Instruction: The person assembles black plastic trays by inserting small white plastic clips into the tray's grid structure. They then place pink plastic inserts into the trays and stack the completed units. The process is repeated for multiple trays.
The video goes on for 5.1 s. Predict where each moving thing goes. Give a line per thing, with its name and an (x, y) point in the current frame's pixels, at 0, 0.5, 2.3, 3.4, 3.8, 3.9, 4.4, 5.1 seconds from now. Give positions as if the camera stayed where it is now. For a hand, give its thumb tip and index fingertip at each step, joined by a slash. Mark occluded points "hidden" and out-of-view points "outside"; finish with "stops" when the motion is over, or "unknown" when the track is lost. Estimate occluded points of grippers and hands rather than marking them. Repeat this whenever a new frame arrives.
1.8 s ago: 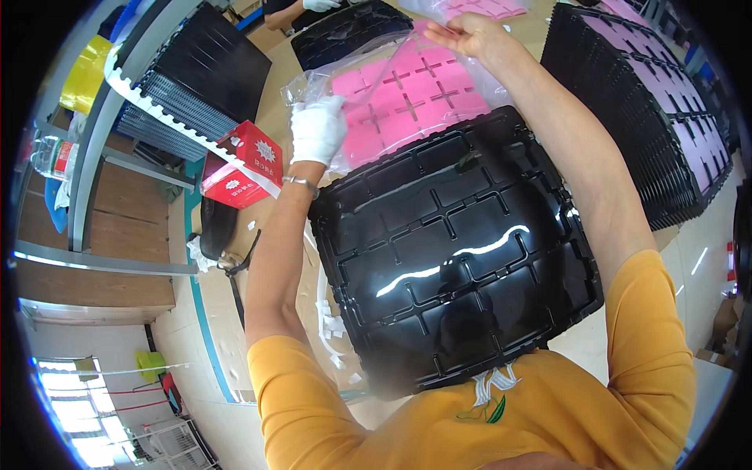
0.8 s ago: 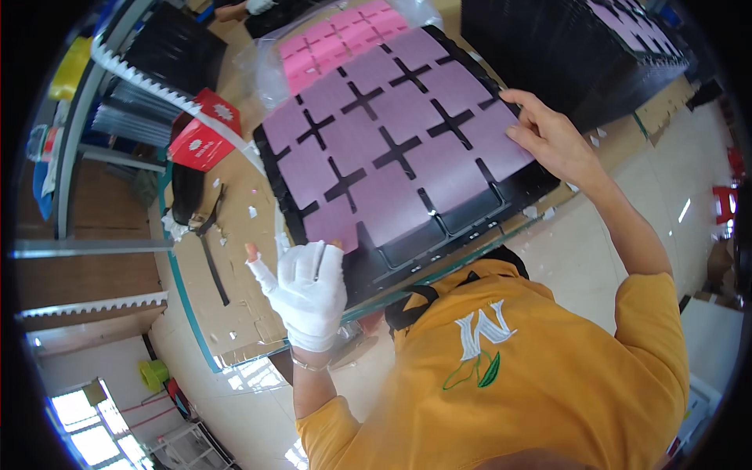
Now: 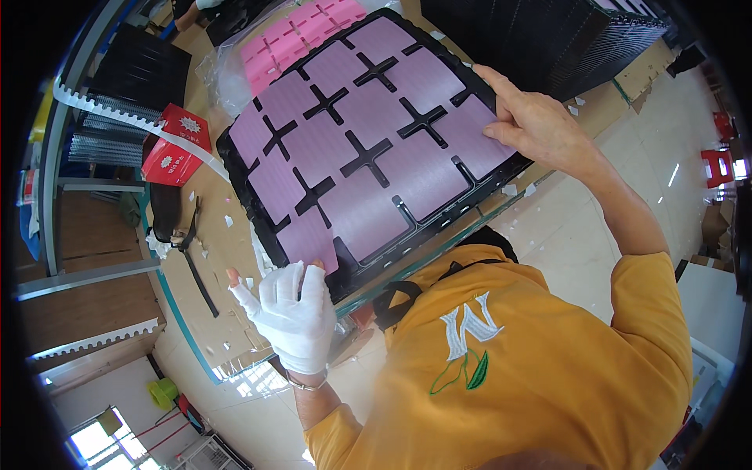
pink slotted foam sheet: (360, 143) (361, 147) (374, 135) (355, 141) (362, 148) (357, 154) (357, 142) (357, 142)
left hand: (307, 279)/(316, 276) (323, 346)/(302, 327) (220, 215)/(201, 207) (278, 187)/(238, 164) (285, 201)/(252, 163) (280, 211)/(247, 175) (260, 227)/(225, 209) (374, 293)/(329, 244)
right hand: (495, 129)/(482, 68) (539, 118)/(534, 102) (254, 119)/(261, 100) (260, 72)/(257, 67) (262, 62)/(260, 59) (256, 83)/(255, 81) (247, 98)/(237, 88) (482, 157)/(469, 111)

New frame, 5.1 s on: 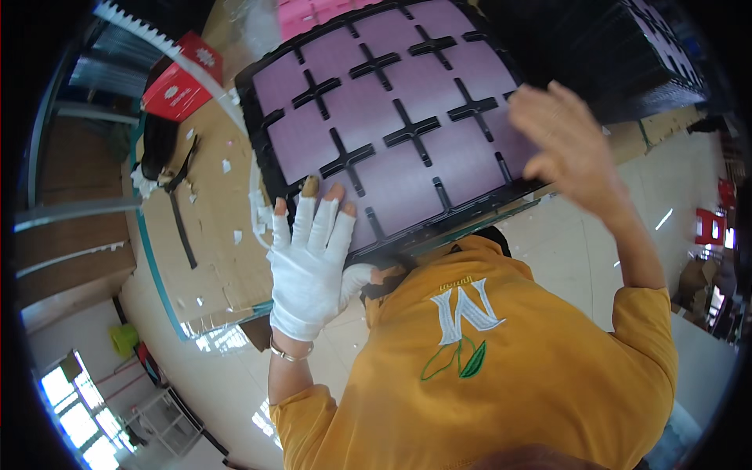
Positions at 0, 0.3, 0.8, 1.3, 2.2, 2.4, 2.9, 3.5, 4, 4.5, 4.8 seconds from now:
pink slotted foam sheet: (394, 112) (394, 112) (394, 112) (394, 112) (394, 112) (394, 112) (396, 90) outside outside hidden hidden
black plastic tray: (394, 117) (394, 117) (394, 117) (394, 117) (394, 117) (394, 117) (403, 100) outside outside outside outside
left hand: (382, 272)/(342, 212) (374, 284)/(332, 231) (309, 113)/(291, 87) (279, 104)/(263, 90) (355, 278)/(318, 223) (263, 239)/(253, 220) (259, 208)/(265, 204) outside outside outside (188, 65)/(175, 49)
right hand: (525, 161)/(523, 113) (521, 189)/(530, 139) (438, 48)/(434, 24) (456, 41)/(459, 19) (537, 200)/(533, 154) (560, 142)/(558, 123) (559, 86)/(551, 91) unknown

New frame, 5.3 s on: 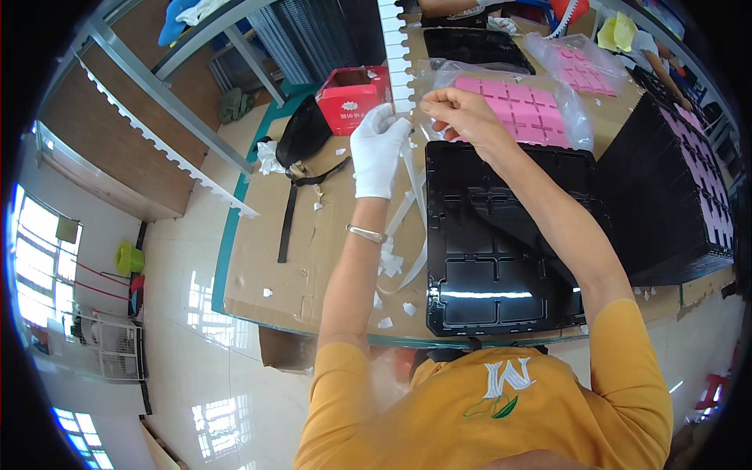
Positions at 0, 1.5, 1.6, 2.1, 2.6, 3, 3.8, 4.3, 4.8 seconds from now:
long strip of white adhesive tabs: (399, 88) (394, 79) (392, 79) (379, 94) (404, 174) (384, 70) (369, 57) stops
small white adhesive tab: hidden hidden hidden (412, 148) (461, 294) stops
small white adhesive tab: hidden hidden hidden hidden hidden hidden (527, 137) (580, 177) (577, 174)
left hand: (406, 120)/(396, 105) (397, 111)/(401, 103) (394, 111)/(399, 103) (380, 101)/(385, 94) (378, 85)/(389, 90) (387, 98)/(397, 103) (368, 97)/(367, 86) (372, 85)/(374, 85) (370, 90)/(373, 89)
right hand: (423, 103)/(423, 105) (426, 98)/(428, 102) (408, 92)/(411, 98) (423, 144)/(433, 148) (461, 285)/(466, 272) (423, 91)/(424, 91) (533, 131)/(542, 130) (584, 174)/(586, 171) (578, 170)/(584, 166)

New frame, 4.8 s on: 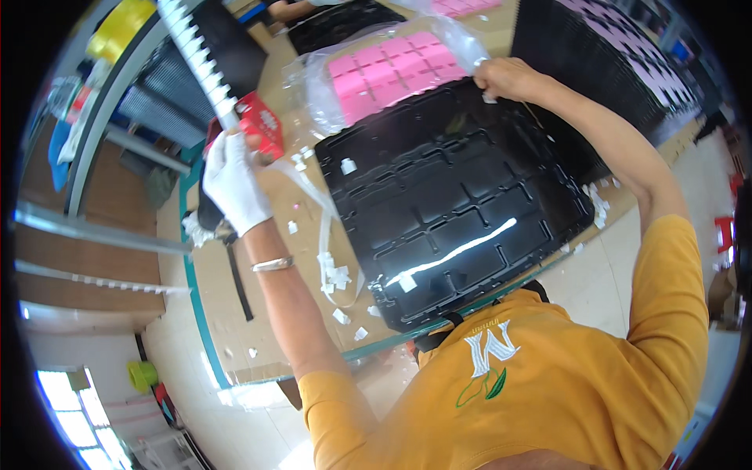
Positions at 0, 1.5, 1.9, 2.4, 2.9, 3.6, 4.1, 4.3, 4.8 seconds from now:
long strip of white adhesive tabs: (217, 94) (207, 104) (210, 103) (209, 94) (212, 100) (214, 107) (222, 91) (219, 88) (248, 69)
small white adhesive tab: hidden hidden hidden hidden hidden hidden (235, 99) (230, 101) (573, 196)
left hand: (232, 131)/(237, 127) (226, 140)/(224, 129) (231, 136)/(229, 122) (229, 136)/(227, 124) (221, 140)/(225, 131) (231, 145)/(231, 135) (252, 132)/(248, 127) (243, 129)/(235, 126) (240, 214)/(222, 208)
right hand: (488, 92)/(493, 85) (251, 109)/(221, 109) (253, 136)/(222, 133) (286, 72)/(257, 66) (526, 87)/(501, 82) (474, 104)/(451, 92) (229, 105)/(245, 100) (226, 103)/(245, 103) (578, 195)/(588, 184)

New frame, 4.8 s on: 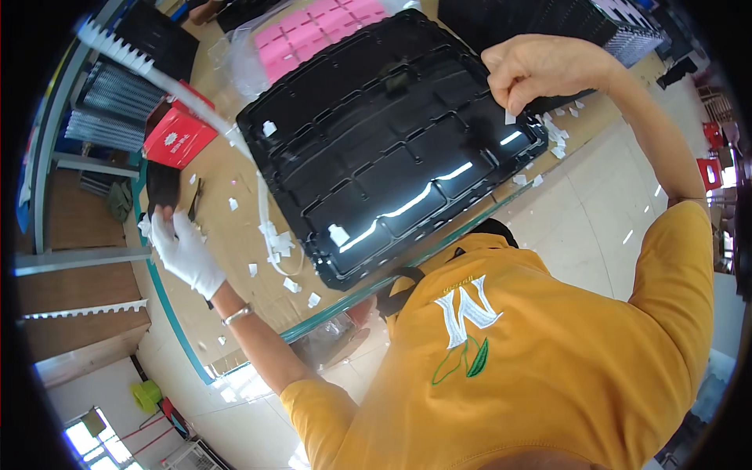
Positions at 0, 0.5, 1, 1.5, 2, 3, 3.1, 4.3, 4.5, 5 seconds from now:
small white adhesive tab: (269, 128) (269, 128) (269, 128) (269, 128) (269, 128) hidden hidden (266, 136) (267, 136) (261, 142)
left hand: (175, 210)/(160, 208) (198, 219)/(179, 210) (280, 164)/(279, 138) (244, 159)/(248, 142) (258, 143)/(249, 135) (257, 140)/(254, 137) (257, 140)/(255, 137) (256, 133)/(253, 131) (256, 130)/(254, 129) (245, 147)/(240, 144)
right hand: (518, 116)/(527, 103) (511, 106)/(499, 96) (517, 134)/(503, 120) (466, 43)/(444, 31) (470, 52)/(450, 42) (520, 76)/(499, 62) (521, 77)/(500, 62) (526, 99)/(509, 87) (520, 99)/(502, 88) (539, 105)/(522, 91)

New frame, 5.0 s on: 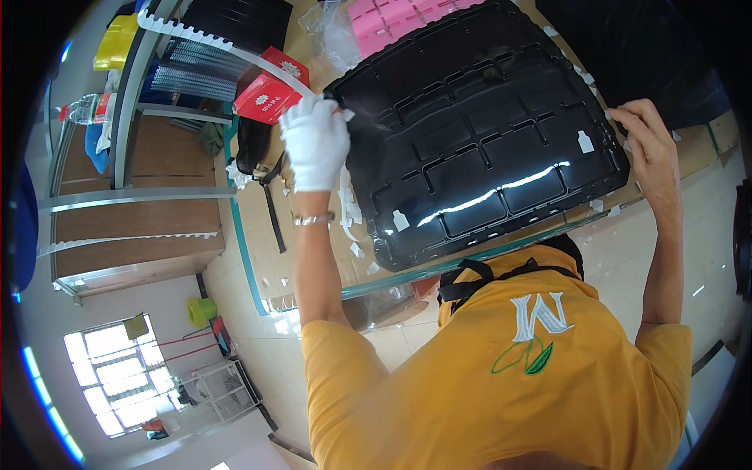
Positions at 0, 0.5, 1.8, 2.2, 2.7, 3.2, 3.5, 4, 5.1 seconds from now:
left hand: (335, 114)/(330, 110) (393, 220)/(389, 209) (395, 230)/(397, 221) (298, 252)/(291, 232) (312, 241)/(306, 232) (317, 231)/(313, 224) (320, 232)/(316, 223) (323, 231)/(319, 222) (329, 227)/(327, 218)
right hand: (635, 132)/(619, 113) (613, 108)/(593, 92) (637, 124)/(615, 105) (606, 127)/(593, 117) (610, 132)/(596, 124) (594, 138)/(592, 132) (601, 143)/(594, 138) (599, 145)/(596, 137) (600, 144)/(603, 138)

